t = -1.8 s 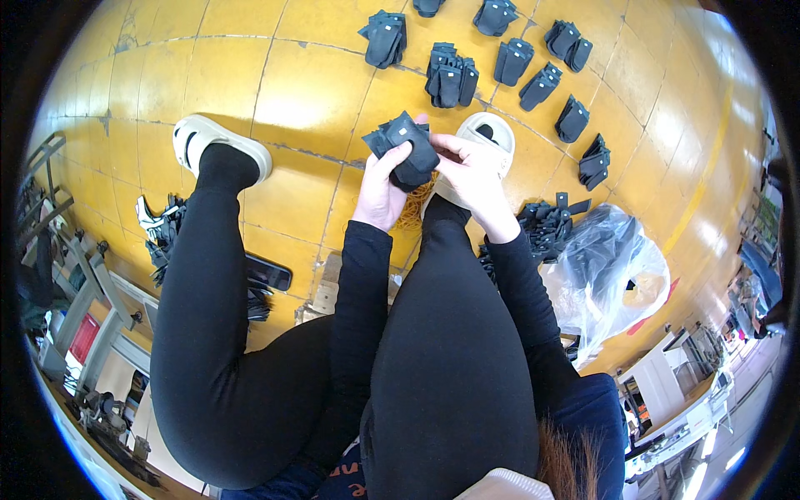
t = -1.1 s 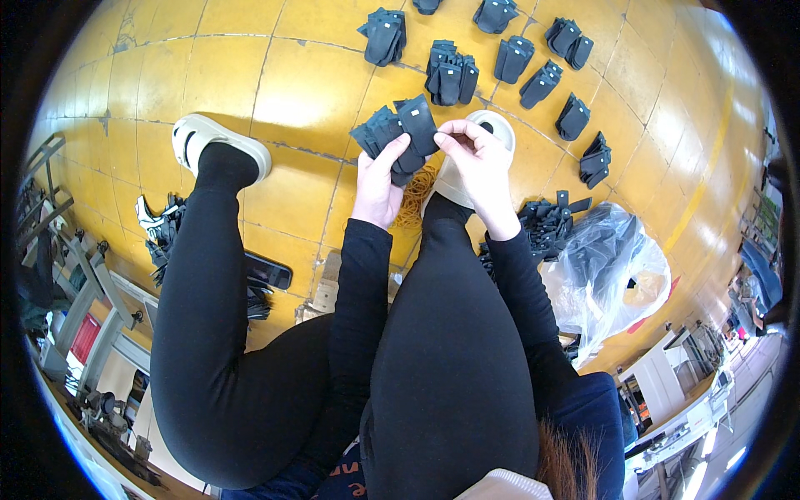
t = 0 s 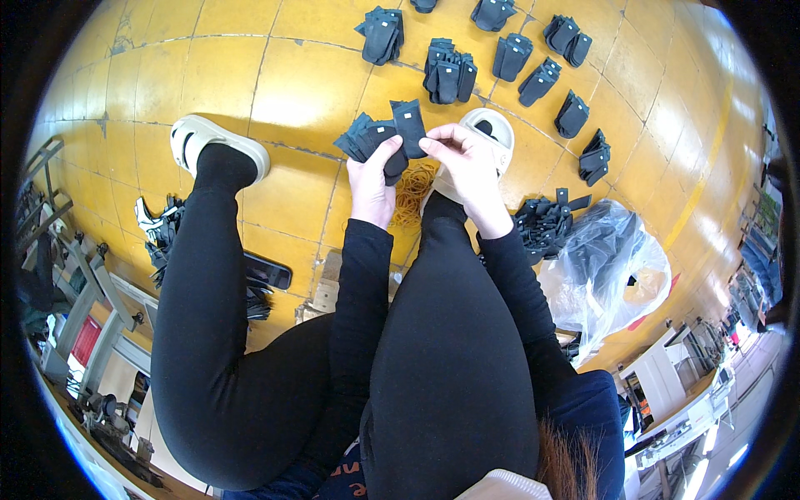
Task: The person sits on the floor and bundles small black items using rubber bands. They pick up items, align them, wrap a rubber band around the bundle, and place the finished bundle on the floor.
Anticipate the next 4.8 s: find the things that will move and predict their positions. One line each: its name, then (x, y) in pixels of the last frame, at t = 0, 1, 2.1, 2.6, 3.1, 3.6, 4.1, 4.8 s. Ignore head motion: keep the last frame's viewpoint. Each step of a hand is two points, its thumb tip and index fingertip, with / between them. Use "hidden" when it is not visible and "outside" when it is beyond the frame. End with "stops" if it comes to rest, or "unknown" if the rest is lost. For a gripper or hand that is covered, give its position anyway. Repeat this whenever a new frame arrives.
handful of black fabric tabs: (374, 144) (361, 140) (394, 138) (383, 141) (385, 143) (393, 149) (382, 147) (381, 143)
black fabric tab: (409, 129) (455, 83) (454, 77) (454, 77) (454, 77) (454, 77) hidden hidden
black fabric tab: hidden hidden (442, 116) (432, 132) (435, 136) (444, 132) (590, 47) (556, 52)
left hand: (396, 137)/(385, 127) (383, 136)/(370, 129) (393, 137)/(404, 117) (402, 139)/(395, 123) (400, 135)/(398, 128) (394, 133)/(395, 131) (384, 133)/(383, 131) (384, 133)/(381, 128)
right hand: (424, 145)/(424, 139) (463, 95)/(464, 92) (445, 126)/(434, 116) (438, 142)/(432, 128) (434, 144)/(429, 129) (448, 140)/(447, 128) (587, 42)/(592, 40) (554, 56)/(560, 49)

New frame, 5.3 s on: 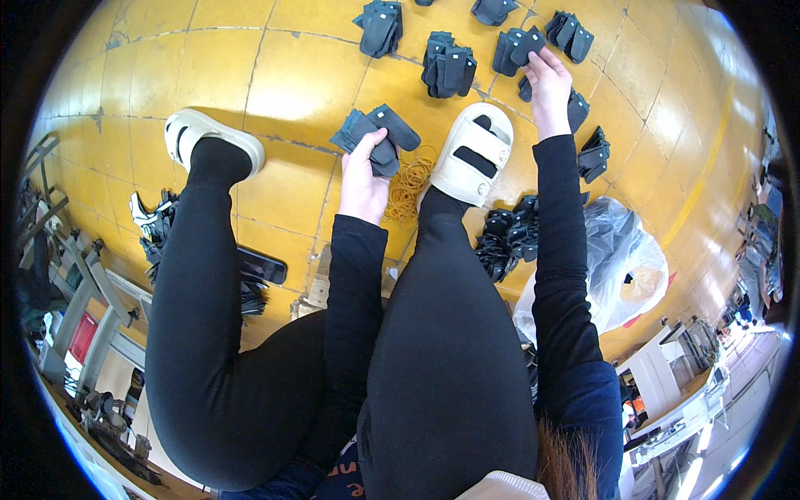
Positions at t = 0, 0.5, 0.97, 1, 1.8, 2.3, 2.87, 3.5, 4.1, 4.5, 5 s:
handful of black fabric tabs: (376, 136) (376, 137) (398, 135) (398, 135) (396, 138) (388, 142) (389, 143) (388, 144) (389, 144) (388, 147) (356, 154)
black fabric tab: (528, 46) (520, 69) (516, 55) (516, 55) (516, 55) hidden hidden hidden hidden hidden hidden
black fabric tab: hidden hidden hidden hidden hidden hidden hidden hidden hidden (466, 73) (482, 85)
left hand: (379, 130)/(375, 127) (379, 130)/(375, 127) (419, 137)/(410, 130) (420, 137)/(411, 131) (412, 137)/(413, 125) (404, 138)/(402, 130) (403, 138)/(404, 132) (402, 138)/(403, 132) (404, 137)/(405, 130) (400, 141)/(396, 133) (366, 145)/(353, 140)
right hand: (530, 54)/(534, 46) (525, 75)/(533, 66) (492, 92)/(484, 77) (479, 103)/(467, 87) (422, 145)/(420, 138) (431, 77)/(433, 46) (449, 96)/(449, 60) (464, 89)/(477, 66) (457, 84)/(469, 72) (462, 85)/(478, 77) (484, 82)/(484, 83)

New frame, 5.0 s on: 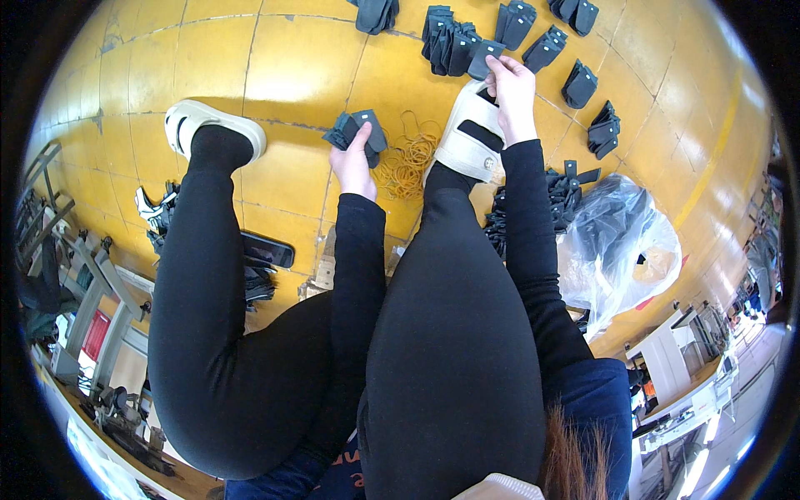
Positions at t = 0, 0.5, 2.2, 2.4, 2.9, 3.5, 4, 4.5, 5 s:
handful of black fabric tabs: (358, 132) (352, 140) (329, 142) stops
black fabric tab: (485, 59) (465, 54) hidden hidden hidden hidden hidden hidden hidden
black fabric tab: hidden hidden (375, 126) (369, 124) (416, 106) hidden hidden hidden hidden
black fabric tab: hidden hidden hidden hidden hidden hidden (475, 48) (512, 7) hidden
left hand: (368, 124)/(355, 119) (363, 138)/(348, 132) (377, 110)/(392, 115) (370, 103)/(385, 108) (388, 95)/(408, 86) (386, 102)/(400, 99) (387, 102)/(403, 102) (394, 105)/(406, 102) (394, 107)/(403, 103)
right hand: (487, 56)/(487, 57) (464, 53)/(475, 51) outside outside (429, 95)/(428, 83) outside (476, 51)/(484, 39) (531, 6)/outside (489, 21)/(479, 11)

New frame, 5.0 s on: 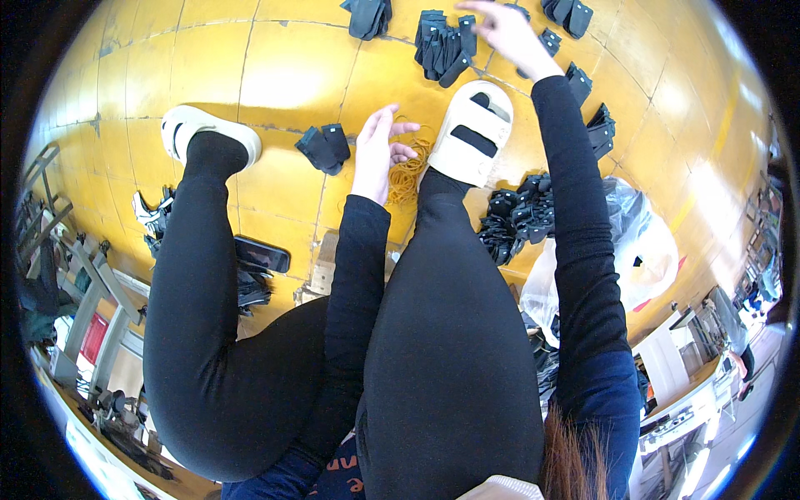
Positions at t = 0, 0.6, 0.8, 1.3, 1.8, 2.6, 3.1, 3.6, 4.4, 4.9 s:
handful of black fabric tabs: (324, 147) (324, 147) (324, 147) (324, 147) (324, 147) (324, 147) (321, 141) (325, 144) (350, 115) (398, 117)
black fabric tab: hidden hidden hidden (462, 55) (468, 57) (489, 10) hidden hidden hidden hidden
black fabric tab: hidden hidden hidden hidden hidden hidden hidden hidden (367, 106) (484, 88)
left hand: (387, 113)/(396, 108) (394, 118)/(399, 112) (391, 118)/(397, 113) (392, 119)/(396, 113) (390, 118)/(395, 113) (389, 118)/(397, 113) (336, 129)/(322, 126) (340, 148)/(315, 153) (363, 118)/(351, 110) (419, 124)/(409, 112)
right hand: (482, 24)/(472, 15) outside outside (482, 44)/(483, 34) (479, 53)/(476, 42) (510, 6)/outside outside (485, 98)/(483, 87) (389, 118)/(388, 101) (498, 100)/(500, 88)

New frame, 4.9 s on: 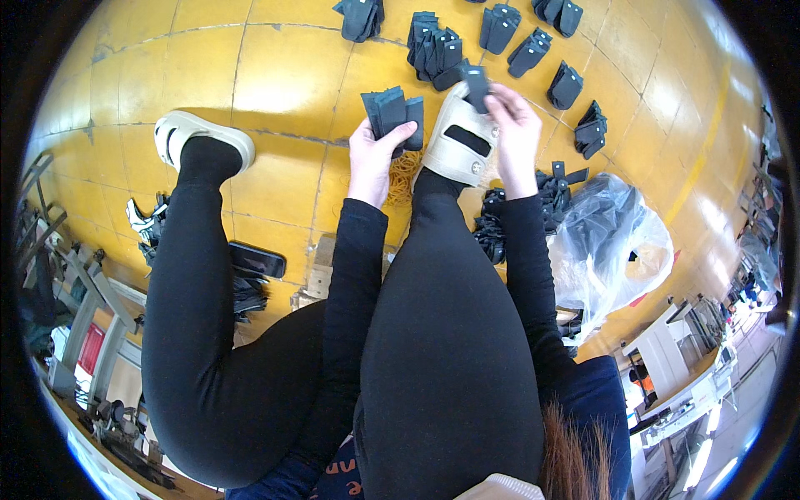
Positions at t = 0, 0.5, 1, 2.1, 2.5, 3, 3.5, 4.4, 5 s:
black fabric tab: (476, 87) (593, 147) (580, 78) (565, 86) stops
right hand: (490, 100)/(492, 87) (588, 161)/(598, 155) (572, 95)/(583, 87) (446, 99)/(442, 85) (443, 104)/(445, 94) (460, 93)/(462, 86) (453, 95)/(446, 86) (465, 89)/(461, 81) (434, 106)/(433, 88)

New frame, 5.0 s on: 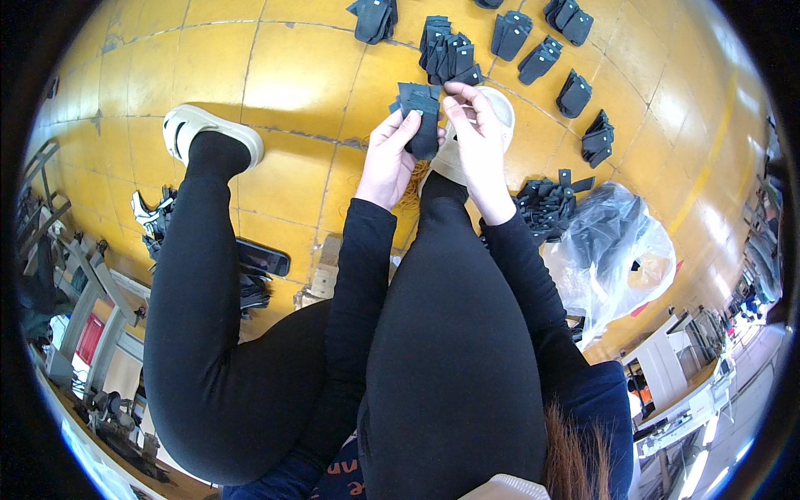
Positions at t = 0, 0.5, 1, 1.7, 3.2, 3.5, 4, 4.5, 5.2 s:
handful of black fabric tabs: (418, 116) (414, 111) (408, 110) (388, 104) stops
black fabric tab: hidden (424, 118) (424, 119) (427, 102) (557, 56) hidden hidden hidden hidden
left hand: (415, 115)/(429, 105) (407, 111)/(420, 97) (406, 118)/(410, 96) (414, 118)/(402, 98) (410, 118)/(395, 97) stops
right hand: (445, 110)/(445, 92) (434, 119)/(444, 99) (433, 117)/(442, 96) (420, 120)/(418, 106) (544, 45)/(563, 59) (538, 41)/(570, 47) (501, 30)/(537, 27) (528, 46)/(547, 44) (515, 36)/(536, 34)

